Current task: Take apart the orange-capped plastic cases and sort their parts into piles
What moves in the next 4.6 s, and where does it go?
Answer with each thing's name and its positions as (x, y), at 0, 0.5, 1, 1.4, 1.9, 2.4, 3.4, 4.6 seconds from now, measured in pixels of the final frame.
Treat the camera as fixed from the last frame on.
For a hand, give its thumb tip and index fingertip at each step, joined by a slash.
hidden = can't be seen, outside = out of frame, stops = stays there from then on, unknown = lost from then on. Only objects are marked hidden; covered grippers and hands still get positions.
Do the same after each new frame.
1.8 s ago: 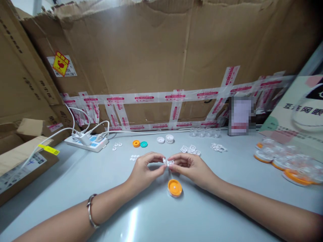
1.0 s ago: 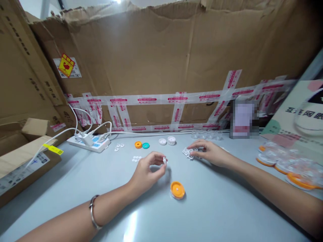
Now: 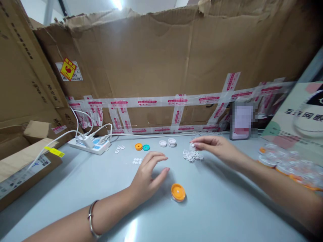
white lens holder stem: (193, 145) (215, 151) hidden hidden hidden hidden hidden hidden
orange round cap: (178, 192) (178, 192) (178, 192) (177, 188) (180, 153) (165, 151) stops
left hand: (166, 169)/(168, 161) (165, 171)/(170, 164) (181, 209)/(174, 183) (177, 200)/(176, 185) (174, 202)/(176, 187) (175, 203)/(176, 187) (181, 211)/(174, 186) (177, 189)/(177, 190)
right hand: (193, 144)/(191, 144) (215, 148)/(215, 152) (186, 175)/(186, 166) (179, 200)/(178, 189) (180, 158)/(176, 150) (164, 156)/(164, 151) (178, 206)/(177, 190) (179, 206)/(177, 192)

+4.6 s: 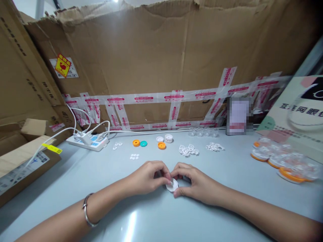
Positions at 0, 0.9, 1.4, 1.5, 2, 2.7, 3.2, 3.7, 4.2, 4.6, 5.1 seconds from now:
white round gear plate: (172, 185) (172, 184) (174, 184) (174, 184) (173, 185) (171, 184) (172, 185) (171, 179) stops
left hand: (170, 181)/(170, 182) (139, 153)/(139, 156) (174, 187)/(176, 188) (173, 187)/(176, 186) (173, 183)/(173, 187) (151, 157)/(151, 159) (138, 157)/(134, 161) (159, 169)/(158, 168) (169, 175)/(166, 178) stops
right hand: (172, 197)/(170, 184) (173, 197)/(169, 184) (172, 198)/(171, 185) (173, 197)/(169, 184) (171, 195)/(171, 185) (172, 195)/(169, 184) (173, 195)/(169, 183) (173, 187)/(167, 178) (171, 184)/(166, 178) stops

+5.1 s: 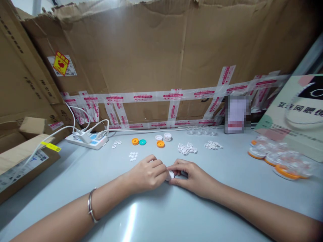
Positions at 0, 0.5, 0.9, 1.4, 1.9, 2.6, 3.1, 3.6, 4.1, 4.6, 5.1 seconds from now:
white round gear plate: (171, 175) (170, 176) (170, 176) (168, 175) (169, 175) (169, 176) (168, 176) (168, 175) (156, 152) (142, 141) (142, 141)
left hand: (166, 174)/(164, 176) (166, 174)/(164, 175) (166, 172)/(166, 174) (164, 167)/(164, 170) (115, 152)/(112, 152) (122, 151)/(113, 152) (169, 183)/(168, 177) (165, 181)/(169, 177) (156, 156)/(156, 149) (142, 143)/(142, 141) (126, 137)/(131, 133)

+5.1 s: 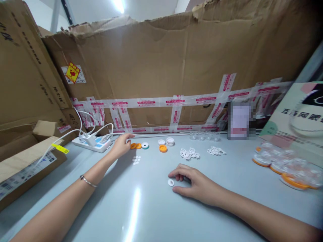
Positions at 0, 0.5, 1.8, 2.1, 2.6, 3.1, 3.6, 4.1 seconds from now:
small white gear disc: (171, 182) (171, 182) (172, 182) (173, 186) (135, 146) (119, 149) hidden hidden
white case lid with orange cap: hidden hidden (260, 160) (240, 152) (183, 179) (175, 184) (170, 177) (170, 176)
clear plastic cup: hidden hidden (262, 153) (243, 145) (184, 170) (176, 174) (170, 170) (171, 171)
white lens basket holder: hidden hidden hidden hidden (184, 171) (176, 175) (170, 171) (170, 172)
left hand: (130, 141)/(135, 137) (137, 145)/(137, 140) (171, 184)/(174, 183) (170, 187)/(177, 188) (133, 147)/(136, 148) (116, 149)/(119, 149) (173, 193)/(166, 172) (178, 186)/(168, 176)
right hand: (174, 189)/(170, 180) (174, 189)/(169, 180) (267, 157)/(260, 151) (242, 147)/(241, 144) (185, 174)/(176, 164) (176, 180)/(172, 166) (170, 176)/(171, 163) (168, 181)/(174, 171)

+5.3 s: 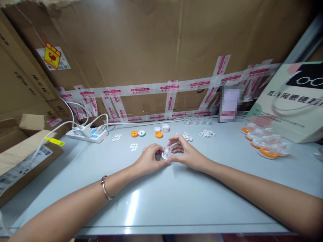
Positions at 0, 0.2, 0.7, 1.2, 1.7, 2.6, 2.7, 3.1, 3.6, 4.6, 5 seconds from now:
clear plastic cup: (167, 152) (167, 151) (167, 150) (172, 141) (180, 116) (179, 122) stops
white lens basket holder: (167, 153) (166, 152) (166, 151) (166, 150) (165, 151) (165, 151) (165, 152) (166, 151) (166, 152) (167, 155) (169, 144)
left hand: (171, 162)/(165, 155) (171, 162)/(165, 155) (170, 161)/(165, 157) (169, 163)/(165, 155) (169, 163)/(164, 155) (169, 163)/(164, 155) (169, 163)/(165, 155) (169, 162)/(166, 156) (169, 162)/(168, 157) (171, 164)/(167, 162) (168, 165)/(171, 156)
right hand: (167, 158)/(170, 142) (169, 155)/(171, 143) (166, 156)/(168, 151) (168, 147)/(167, 142) (178, 119)/(178, 115) (167, 147)/(164, 151) (167, 152)/(163, 150) (165, 156)/(162, 155) (167, 154)/(159, 155) (169, 156)/(163, 160) (168, 146)/(169, 140)

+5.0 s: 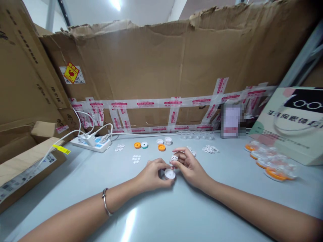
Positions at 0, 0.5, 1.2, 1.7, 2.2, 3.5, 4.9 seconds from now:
white case lid with orange cap: (170, 174) (171, 182) stops
white lens basket holder: (174, 159) (177, 154) (168, 156) (169, 162) (170, 164) (168, 158) (162, 154)
left hand: (172, 181)/(175, 171) (175, 179)/(173, 169) (170, 160)/(172, 158) (167, 163)/(173, 160) (169, 166)/(173, 165) (170, 162)/(169, 158) (162, 157)/(166, 151)
right hand: (173, 161)/(174, 154) (175, 155)/(175, 150) (170, 159)/(173, 161) (169, 159)/(167, 159) (169, 163)/(167, 162) (169, 162)/(170, 157) (189, 153)/(190, 154)

